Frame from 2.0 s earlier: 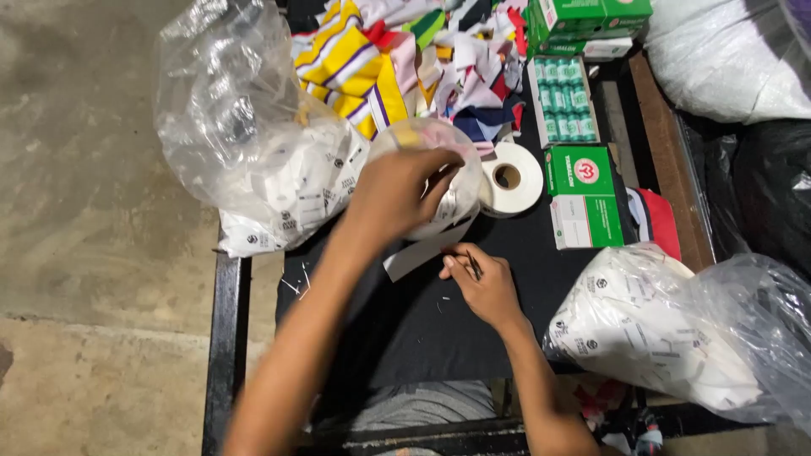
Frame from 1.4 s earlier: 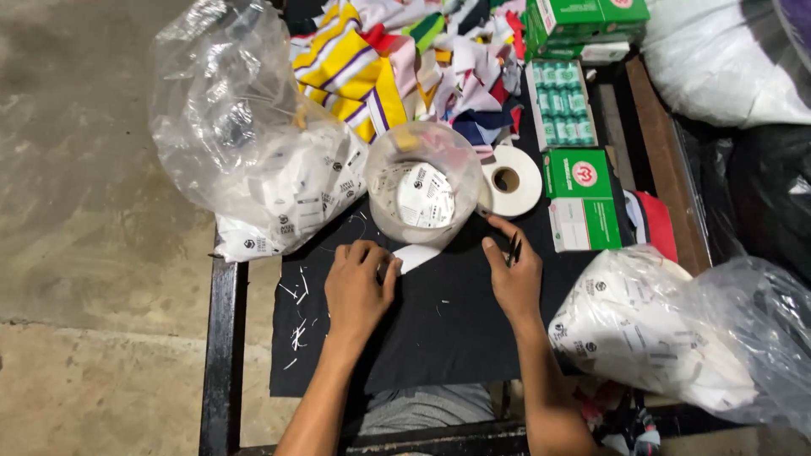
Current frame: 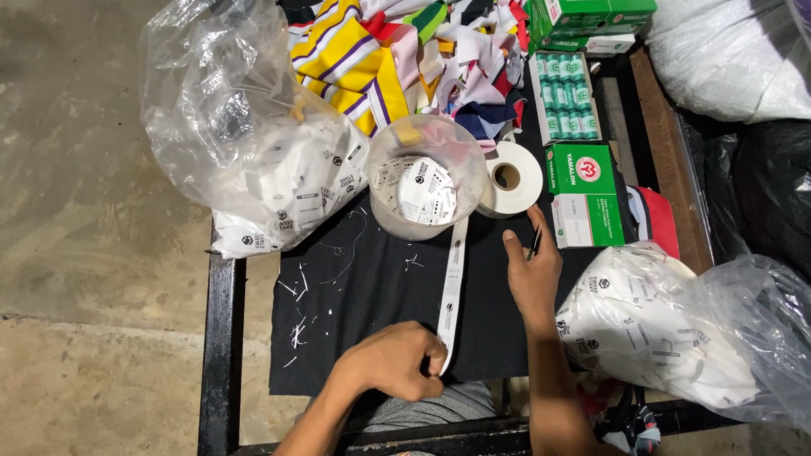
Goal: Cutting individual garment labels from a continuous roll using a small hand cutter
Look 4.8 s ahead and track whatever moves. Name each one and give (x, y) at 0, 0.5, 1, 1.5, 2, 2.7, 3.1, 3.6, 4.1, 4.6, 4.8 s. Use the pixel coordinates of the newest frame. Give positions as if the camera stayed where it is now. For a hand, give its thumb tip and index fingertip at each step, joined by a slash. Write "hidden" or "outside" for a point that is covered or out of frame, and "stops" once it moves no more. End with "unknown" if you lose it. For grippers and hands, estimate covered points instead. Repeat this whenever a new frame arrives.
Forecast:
small black thread snips: (535, 242) (486, 267) (466, 276) (476, 270) (443, 280) (433, 290) (432, 293) (431, 295) (431, 295) (430, 296) hidden
white printed label strip: (452, 291) (445, 292) (425, 298) (427, 292) (405, 283) (410, 286) stops
left hand: (434, 384)/(429, 381) (420, 382)/(412, 383) (422, 347)/(399, 348) (424, 323)/(417, 297) (416, 300)/(420, 281) (421, 301)/(426, 279) stops
right hand: (510, 233)/(531, 204) (452, 265)/(455, 277) (437, 293)/(435, 277) (442, 279)/(443, 261) (445, 283)/(426, 268) (437, 297)/(426, 289) stops

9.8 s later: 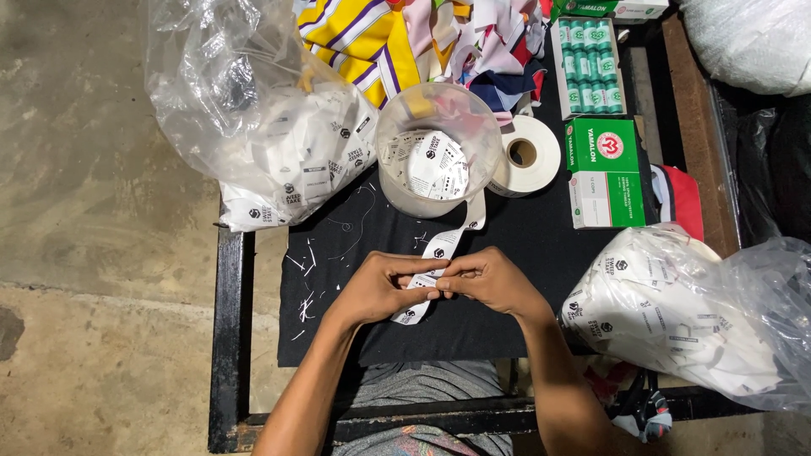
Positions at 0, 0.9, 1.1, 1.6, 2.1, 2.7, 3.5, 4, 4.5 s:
small black thread snips: hidden hidden hidden hidden hidden hidden (453, 270) (472, 256) (470, 250)
white printed label strip: (431, 267) (432, 266) (432, 267) (434, 267) (433, 267) (433, 267) (432, 233) stops
single white garment label: hidden hidden hidden hidden hidden hidden (412, 281) (419, 255) (396, 212)
left hand: (438, 294)/(447, 261) (437, 297)/(447, 264) (438, 299)/(449, 263) (437, 301)/(450, 262) (437, 299)/(448, 261) (437, 300)/(450, 260) (427, 271)/(426, 238) (401, 234)/(402, 220) (383, 194)/(386, 187)
right hand: (441, 284)/(435, 281) (440, 287)/(439, 287) (440, 288)/(441, 289) (441, 287)/(442, 290) (444, 288)/(440, 286) (440, 288)/(439, 290) (423, 301)/(426, 284) (436, 264)/(435, 258) (443, 254)/(440, 255)

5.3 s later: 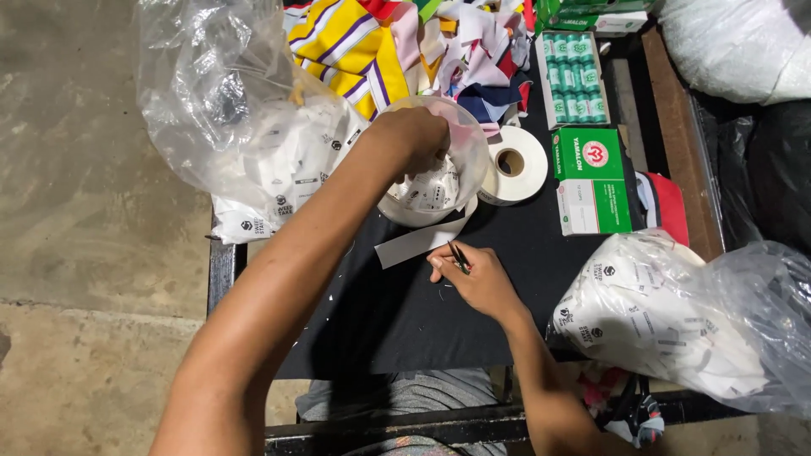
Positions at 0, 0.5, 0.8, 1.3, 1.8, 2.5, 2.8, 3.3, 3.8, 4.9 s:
small black thread snips: (459, 257) (461, 259) (495, 240) (500, 234) (511, 231) (526, 228) (532, 233) (457, 276) (468, 268) (494, 246)
white printed label strip: (422, 241) (422, 241) (422, 241) (428, 237) (424, 260) (442, 264) (445, 264) (437, 272) (431, 276) (449, 256)
left hand: (432, 166)/(437, 167) (425, 154)/(447, 147) (362, 207)/(368, 202) (388, 259)/(385, 253) (404, 294)/(407, 285) (420, 338)/(419, 338) (421, 346)/(413, 346) (422, 349)/(408, 346) (424, 293)/(403, 280) (400, 322)/(405, 317)
right hand: (436, 262)/(427, 262) (436, 260)/(431, 266) (471, 232)/(464, 233) (476, 226)/(475, 211) (488, 224)/(491, 204) (501, 222)/(523, 194) (505, 225)/(532, 199) (439, 292)/(445, 301) (438, 281)/(433, 273) (459, 243)/(462, 243)

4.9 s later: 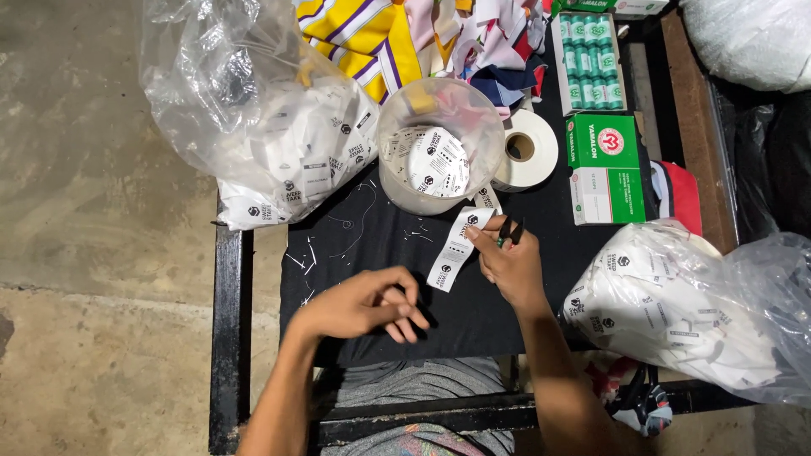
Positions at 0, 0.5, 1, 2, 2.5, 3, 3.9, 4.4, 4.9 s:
small black thread snips: (507, 234) (496, 240) (484, 241) (443, 304) (440, 303) (435, 304) hidden hidden hidden
white printed label strip: (460, 244) (451, 254) (440, 262) (428, 255) stops
left hand: (412, 312)/(417, 307) (442, 286)/(429, 264) (430, 289)/(443, 279) (423, 284)/(434, 264) (422, 287)/(436, 269) (421, 289)/(435, 271) stops
right hand: (470, 231)/(473, 232) (458, 242)/(460, 240) (453, 239)/(450, 238) (451, 314)/(434, 305) (450, 306)/(435, 306) (446, 306)/(439, 315) (438, 305)/(449, 320) (440, 306)/(449, 319) (441, 306)/(442, 318)

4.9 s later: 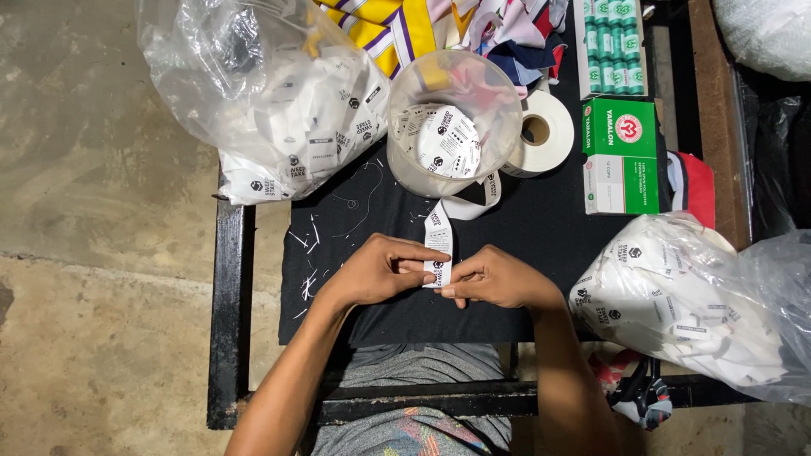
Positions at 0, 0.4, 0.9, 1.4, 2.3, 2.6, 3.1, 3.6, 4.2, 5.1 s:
small black thread snips: hidden hidden hidden hidden hidden hidden (445, 298) (479, 258) (480, 248) (479, 249)
white printed label strip: (437, 244) (437, 244) (437, 244) (438, 244) (437, 244) (438, 245) (437, 245) (443, 246) (442, 262) (431, 244)
left hand: (429, 279)/(443, 257) (431, 280)/(445, 258) (428, 281)/(445, 257) (428, 282)/(446, 257) (429, 280)/(446, 256) (429, 281)/(447, 257) (430, 279)/(445, 259) (428, 259)/(422, 273) (439, 287)/(443, 293) (430, 293)/(413, 302)
right hand: (447, 292)/(447, 304) (444, 292)/(453, 305) (444, 293)/(455, 307) (444, 292)/(452, 306) (445, 293)/(450, 306) (446, 291)/(454, 304) (451, 307)/(445, 306) (467, 271)/(450, 259) (451, 267)/(442, 219) (448, 260)/(434, 236)

